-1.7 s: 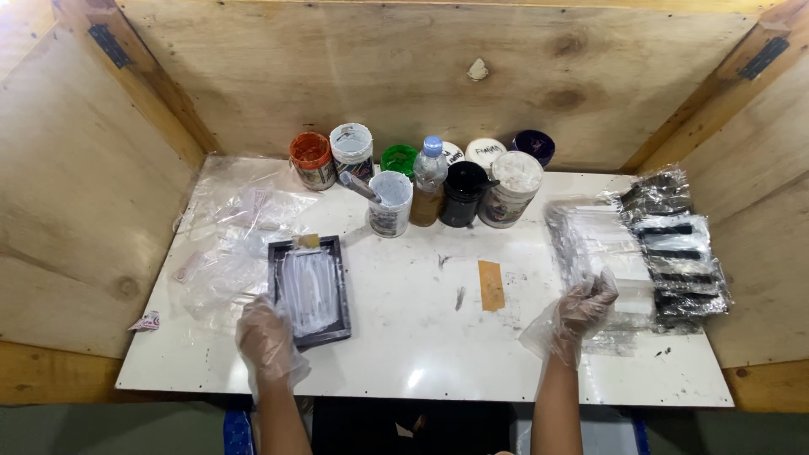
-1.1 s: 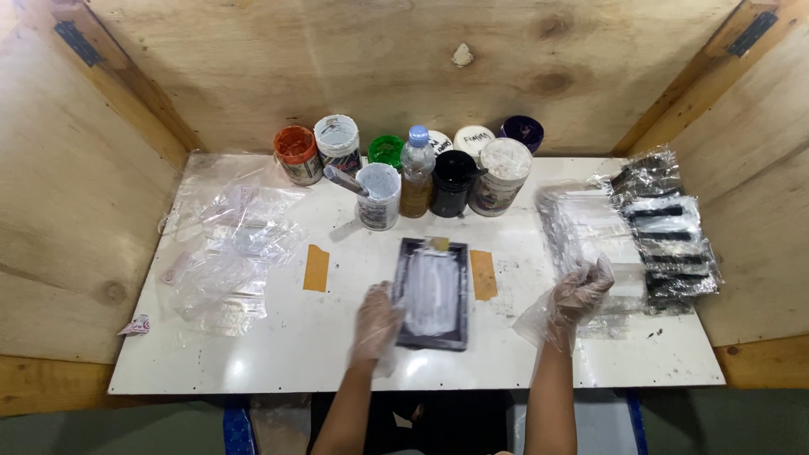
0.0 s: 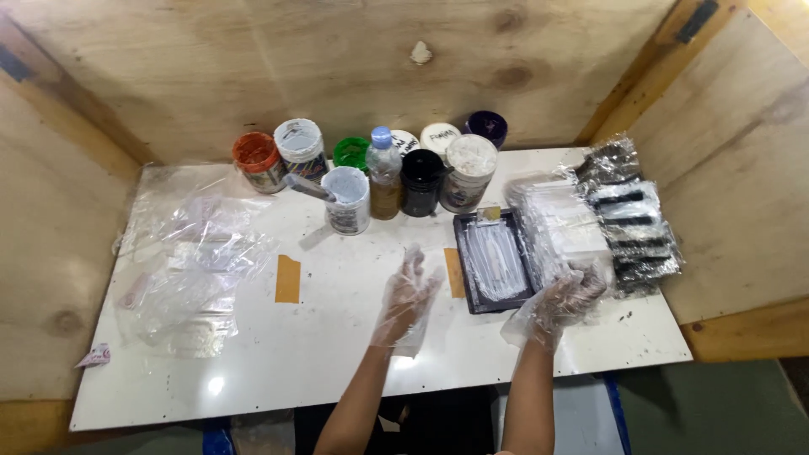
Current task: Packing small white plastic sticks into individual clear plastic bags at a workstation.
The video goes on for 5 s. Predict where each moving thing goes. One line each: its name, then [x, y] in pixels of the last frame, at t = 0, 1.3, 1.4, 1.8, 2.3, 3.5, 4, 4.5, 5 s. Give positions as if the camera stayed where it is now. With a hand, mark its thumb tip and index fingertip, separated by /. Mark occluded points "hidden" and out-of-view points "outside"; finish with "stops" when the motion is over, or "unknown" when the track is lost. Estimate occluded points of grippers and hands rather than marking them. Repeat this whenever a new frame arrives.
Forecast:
clear plastic sheet: hidden [277, 261] [293, 255] [357, 258] [375, 289] [366, 268] [369, 263] [382, 281] [383, 285]
left hand: [443, 277]/[420, 246] [281, 264]/[286, 252] [291, 257]/[296, 241] [349, 263]/[361, 261] [365, 292]/[362, 291] [309, 253]/[284, 236] [304, 263]/[295, 255] [318, 296]/[305, 288] [321, 307]/[292, 292]
right hand: [580, 271]/[579, 265] [548, 255]/[554, 248] [548, 255]/[553, 248] [488, 253]/[485, 245] [366, 286]/[377, 250] [420, 264]/[431, 232] [425, 252]/[445, 226] [433, 262]/[451, 228] [434, 261]/[450, 226]

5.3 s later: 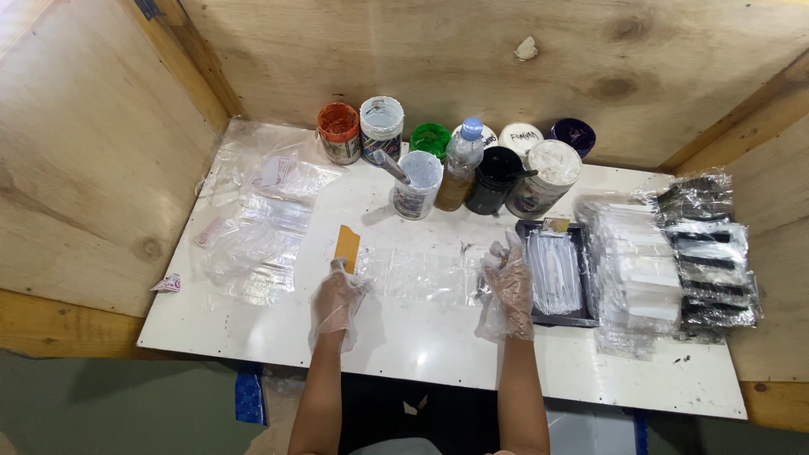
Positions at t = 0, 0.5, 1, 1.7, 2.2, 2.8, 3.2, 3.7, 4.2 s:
black screen-printing frame with white ink: [556, 273] [556, 273] [556, 273] [556, 273] [556, 273] [548, 273] [548, 276] [538, 280] [489, 285]
small yellowish squeegee: [556, 225] [556, 225] [556, 225] [556, 225] [556, 225] [556, 225] [556, 225] [544, 231] [496, 237]
left hand: [364, 283]/[338, 260] [361, 283]/[340, 262] [362, 281]/[340, 261] [367, 268]/[339, 261] [485, 321]/[478, 309] [531, 336]/[534, 306] [535, 323]/[527, 312] [520, 331]/[509, 315] [463, 336]/[460, 315]
right hand: [481, 263]/[505, 232] [483, 263]/[508, 232] [489, 259]/[516, 234] [497, 252]/[521, 241] [538, 254]/[538, 254] [607, 283]/[608, 292] [609, 289]/[613, 289] [603, 297]/[603, 302] [538, 302]/[545, 295]

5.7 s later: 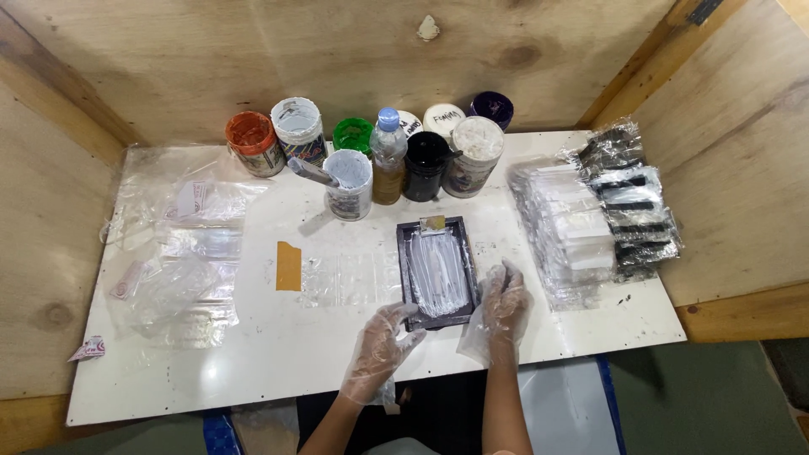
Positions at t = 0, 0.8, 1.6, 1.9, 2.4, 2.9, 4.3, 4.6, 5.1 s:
small yellowish squeegee: [434, 224] [434, 226] [439, 270] [444, 288] [452, 306] [446, 293] [446, 303] [435, 264] [433, 267]
left hand: [423, 331]/[416, 305] [415, 300]/[402, 258] [418, 310]/[404, 260] [414, 300]/[404, 261] [406, 287]/[404, 265] [424, 302]/[404, 256] [403, 285]/[399, 264] [389, 272]/[398, 272] [394, 268]/[393, 265]
right hand: [501, 277]/[499, 262] [438, 230]/[439, 222] [462, 262]/[457, 257] [468, 269]/[458, 273] [463, 310]/[471, 309] [461, 291]/[470, 281] [455, 296]/[463, 301] [457, 269]/[462, 271] [443, 252]/[451, 256]

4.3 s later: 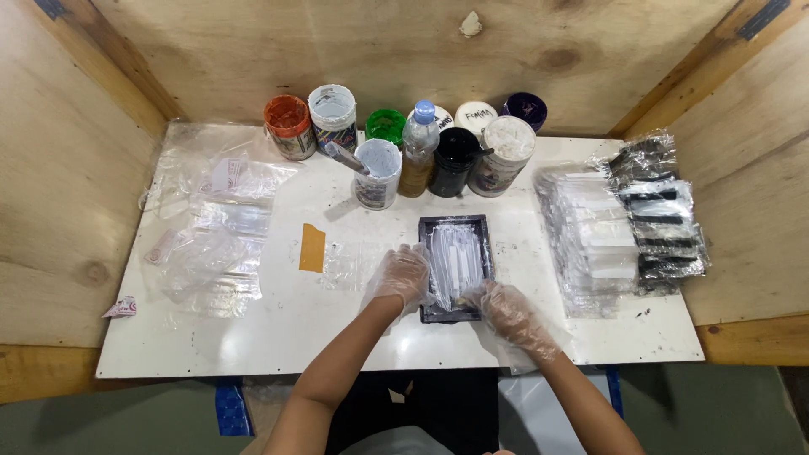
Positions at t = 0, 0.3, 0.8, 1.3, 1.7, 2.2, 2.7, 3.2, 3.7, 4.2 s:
small yellowish squeegee: [460, 300] [453, 260] [452, 262] [458, 301] [456, 284] [454, 221] stops
left hand: [420, 278]/[418, 256] [407, 263]/[415, 264] [411, 260]/[411, 257] [419, 269]/[419, 259] [417, 265]/[417, 260] [409, 263]/[413, 260] [413, 261]/[419, 263] [420, 262]/[418, 264] [431, 290]/[419, 261] [418, 278]/[413, 252]
right hand: [469, 293]/[477, 299] [475, 267]/[479, 269] [463, 248]/[470, 253] [474, 281]/[486, 282] [473, 257]/[485, 261] [454, 222]/[449, 214] [453, 223]/[453, 214] [487, 235]/[487, 223] [475, 295]/[484, 283] [480, 287]/[491, 278]

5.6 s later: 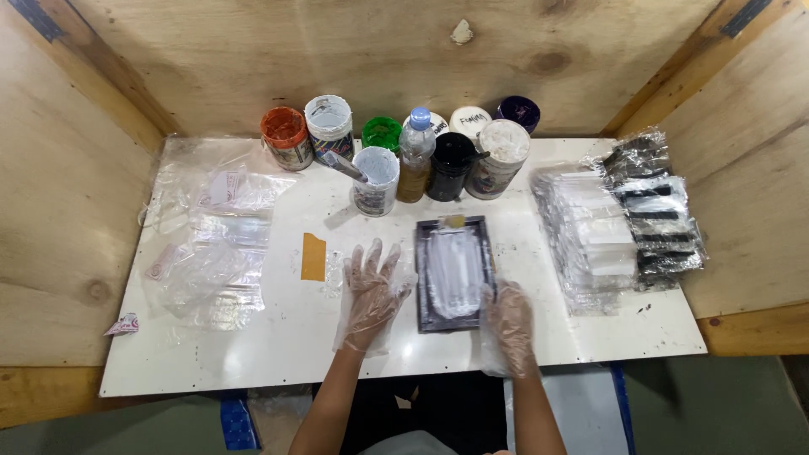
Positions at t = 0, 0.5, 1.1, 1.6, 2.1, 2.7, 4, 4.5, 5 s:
black screen-printing frame with white ink: [455, 273] [421, 271] stops
small yellowish squeegee: [453, 222] [418, 223] [418, 223] [417, 230] [417, 264] [426, 300] [419, 275] [423, 266] [426, 303]
left hand: [413, 288]/[398, 249] [407, 295]/[394, 269] [344, 259]/[365, 248] [339, 258]/[367, 247] [347, 263]/[372, 251] [347, 270]/[370, 251] [357, 261]/[360, 257] [373, 270]/[368, 264] [381, 274]/[383, 269]
right hand: [478, 288]/[487, 295] [450, 287]/[461, 281] [439, 253]/[452, 241] [428, 242]/[427, 238] [435, 270]/[430, 260] [442, 301]/[446, 305] [442, 269]/[437, 272] [433, 272]/[437, 272] [437, 300]/[443, 302]

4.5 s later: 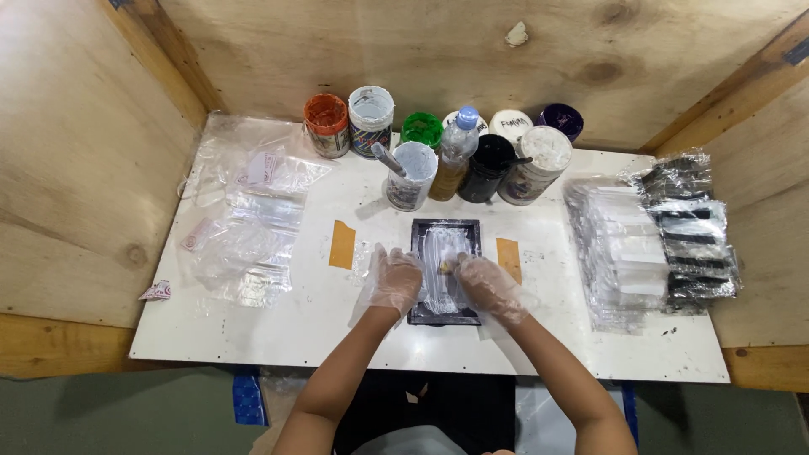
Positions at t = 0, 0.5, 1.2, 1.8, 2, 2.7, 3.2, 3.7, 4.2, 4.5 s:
small yellowish squeegee: [447, 267] [447, 304] [443, 257] [449, 306] [448, 297] [447, 227] stops
left hand: [396, 266]/[391, 259] [404, 271]/[406, 265] [378, 243]/[392, 254] [380, 248]/[394, 258] [379, 248]/[393, 258] [375, 251]/[389, 256] [396, 276]/[396, 272] [394, 255]/[420, 256] [430, 294]/[416, 273] [435, 288]/[413, 263]
right hand: [457, 274]/[461, 274] [459, 302]/[464, 305] [461, 260]/[451, 257] [465, 307]/[470, 308] [480, 289]/[439, 294] [458, 228]/[457, 221] [493, 228]/[497, 203] [510, 250]/[508, 236] [495, 264]/[503, 251] [486, 261]/[510, 253]

